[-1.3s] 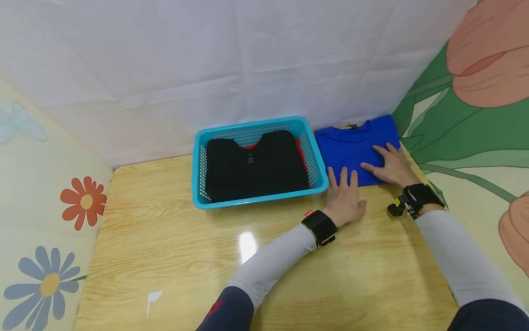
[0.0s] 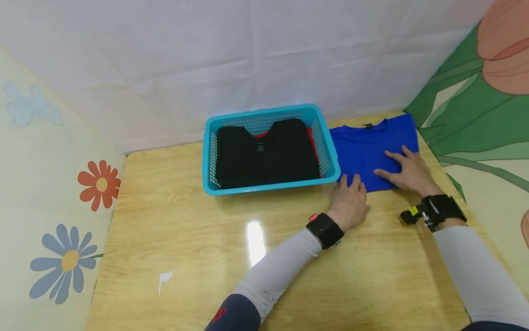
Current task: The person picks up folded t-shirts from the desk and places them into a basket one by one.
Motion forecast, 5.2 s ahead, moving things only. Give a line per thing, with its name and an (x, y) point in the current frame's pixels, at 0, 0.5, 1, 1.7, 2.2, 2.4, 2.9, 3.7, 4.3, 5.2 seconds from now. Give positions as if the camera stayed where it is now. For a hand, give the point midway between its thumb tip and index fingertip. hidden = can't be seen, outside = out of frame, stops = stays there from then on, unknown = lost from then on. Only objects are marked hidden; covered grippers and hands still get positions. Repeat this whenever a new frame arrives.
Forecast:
folded blue t-shirt: (375, 155) (377, 162) (378, 172) (378, 183) (379, 193) (377, 198) (373, 214) (369, 218) (349, 223) (311, 228)
left hand: (378, 196) (378, 201) (378, 212) (375, 223) (376, 228) (375, 221) (377, 229) unknown
right hand: (394, 161) (395, 168) (396, 178) (397, 189) (398, 200) (399, 205) (395, 219) (389, 217) (368, 219) (327, 227)

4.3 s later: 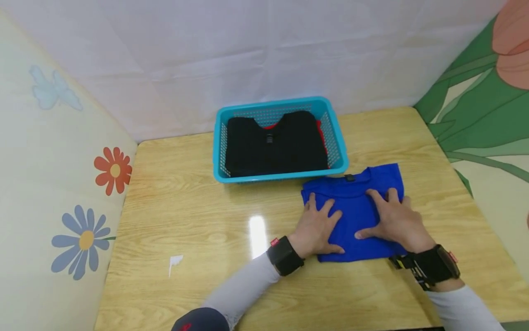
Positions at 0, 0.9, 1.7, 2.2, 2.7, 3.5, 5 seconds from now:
folded blue t-shirt: (355, 215) (318, 220) (295, 225) (293, 227) (293, 228) (293, 231) (295, 219)
left hand: (354, 231) (314, 232) (288, 236) (275, 215) (262, 208) (263, 216) (254, 193)
right hand: (375, 212) (334, 218) (317, 225) (339, 202) (334, 207) (328, 213) (338, 183)

